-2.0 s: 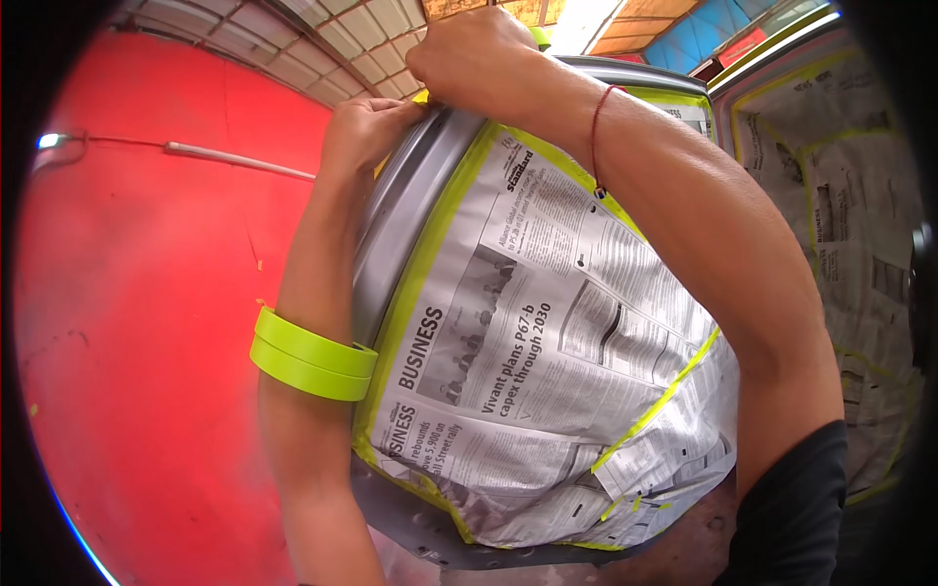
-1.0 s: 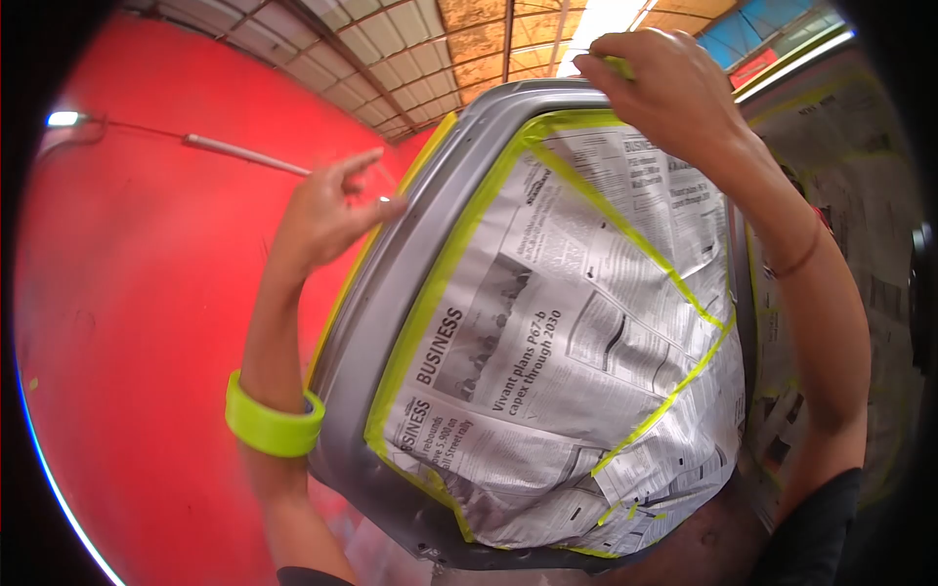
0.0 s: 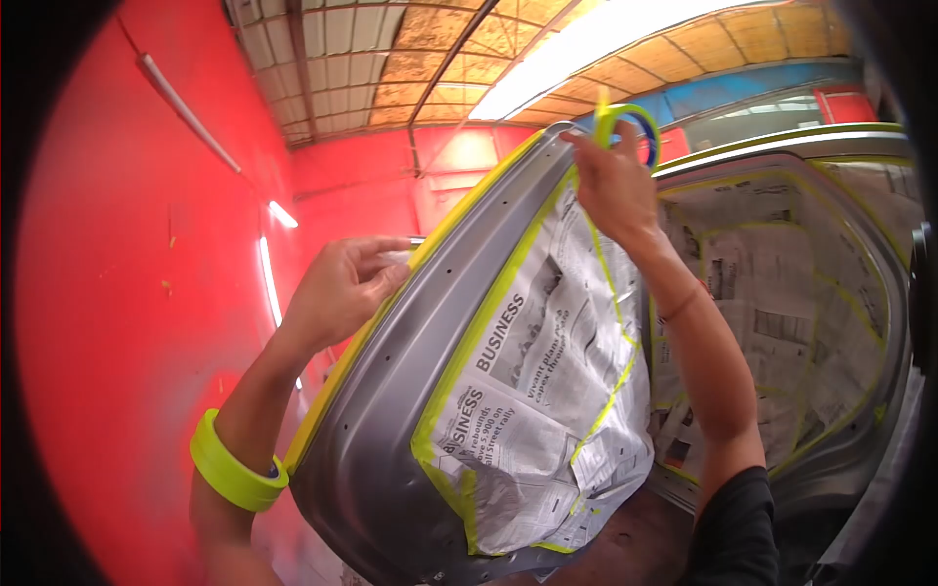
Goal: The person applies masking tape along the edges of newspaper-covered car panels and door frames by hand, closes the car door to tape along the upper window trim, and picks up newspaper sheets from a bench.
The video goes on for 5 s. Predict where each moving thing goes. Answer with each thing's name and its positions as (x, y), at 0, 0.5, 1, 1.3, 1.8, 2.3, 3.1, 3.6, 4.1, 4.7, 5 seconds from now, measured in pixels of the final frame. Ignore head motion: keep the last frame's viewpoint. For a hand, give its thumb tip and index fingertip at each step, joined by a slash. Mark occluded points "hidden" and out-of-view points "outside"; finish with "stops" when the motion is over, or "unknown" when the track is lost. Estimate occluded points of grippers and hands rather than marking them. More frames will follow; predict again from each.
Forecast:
silver rear car door: (498, 366) (498, 371) (445, 444) (353, 485) (303, 515) (320, 455) (361, 458) (497, 475) (625, 459) (727, 426) (753, 404)
neon green masking tape roll with blue core: (627, 136) (584, 117) (518, 146) (346, 281) (309, 406) (271, 418) (263, 434) (534, 455) hidden hidden hidden
left hand: (412, 263)/(410, 248) (370, 281)/(379, 290) (265, 416)/(277, 408) (275, 446)/(286, 436) (286, 501)/(286, 488) (315, 562)/(328, 505) outside/(359, 560) outside outside outside outside
right hand: (586, 148)/(574, 128) (557, 153)/(529, 137) (491, 174)/(488, 168) (355, 333)/(332, 314) (343, 475)/(285, 453) (324, 486)/(293, 459) (308, 473)/(313, 467) (516, 449)/(569, 467) (815, 408)/(851, 414) unknown

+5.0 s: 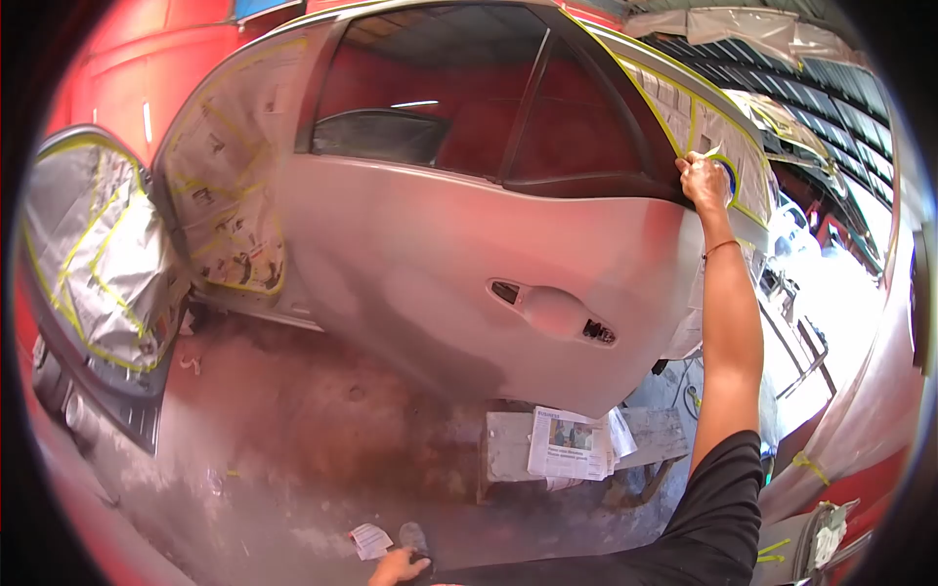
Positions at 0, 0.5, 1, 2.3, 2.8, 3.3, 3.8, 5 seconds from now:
silver rear car door: (476, 227) (494, 213) (494, 205) (512, 190) (514, 193) (465, 228) stops
neon green masking tape roll with blue core: (721, 179) (702, 163) (680, 158) (650, 158) (664, 168) (562, 561) (568, 540) (541, 493)
low wooden bench: (583, 444) (583, 444) (583, 444) (583, 444) (583, 444) (583, 444) (583, 444) (533, 438)
stack of newspaper sheets: (577, 444) (577, 444) (577, 444) (577, 444) (577, 444) (577, 444) (577, 444) (552, 437)
left hand: (429, 562)/(413, 551) (402, 462)/(392, 451) (414, 487)/(404, 490) (439, 498)/(430, 507) (435, 508)/(426, 517) (416, 482)/(406, 487) (461, 446)/(449, 458) (471, 448)/(470, 450)
right hand: (680, 161)/(686, 165) (666, 152)/(669, 154) (647, 144)/(649, 145) (625, 147)/(629, 147) (640, 154)/(643, 144) (564, 534)/(561, 540) (557, 509)/(557, 529) (547, 472)/(545, 476)

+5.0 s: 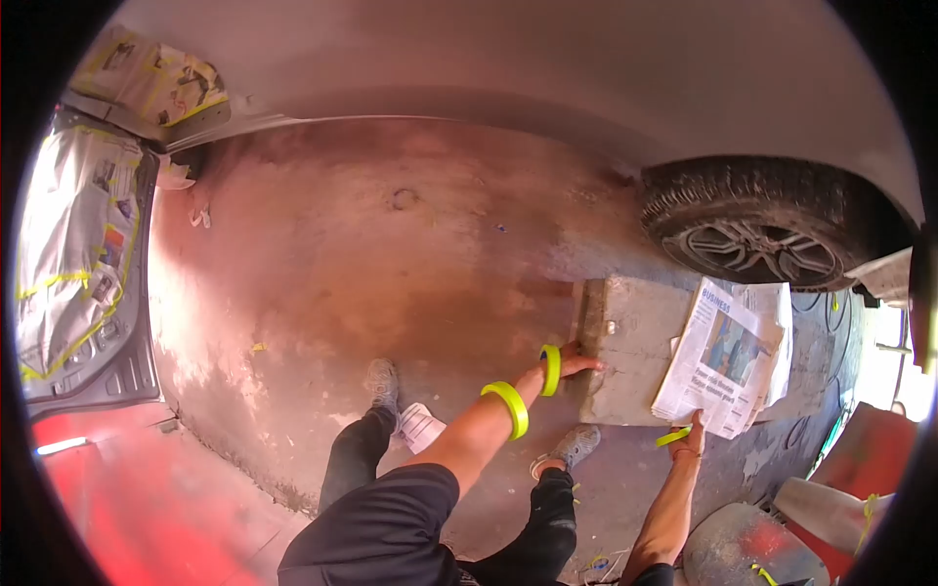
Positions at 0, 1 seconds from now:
neon green masking tape roll with blue core: (674, 435) (579, 430)
low wooden bench: (703, 356) (503, 298)
stack of newspaper sheets: (727, 356) (489, 291)
left hand: (598, 364)/(590, 346) (389, 293)/(363, 281)
right hand: (694, 404)/(688, 403) (544, 372)/(568, 381)

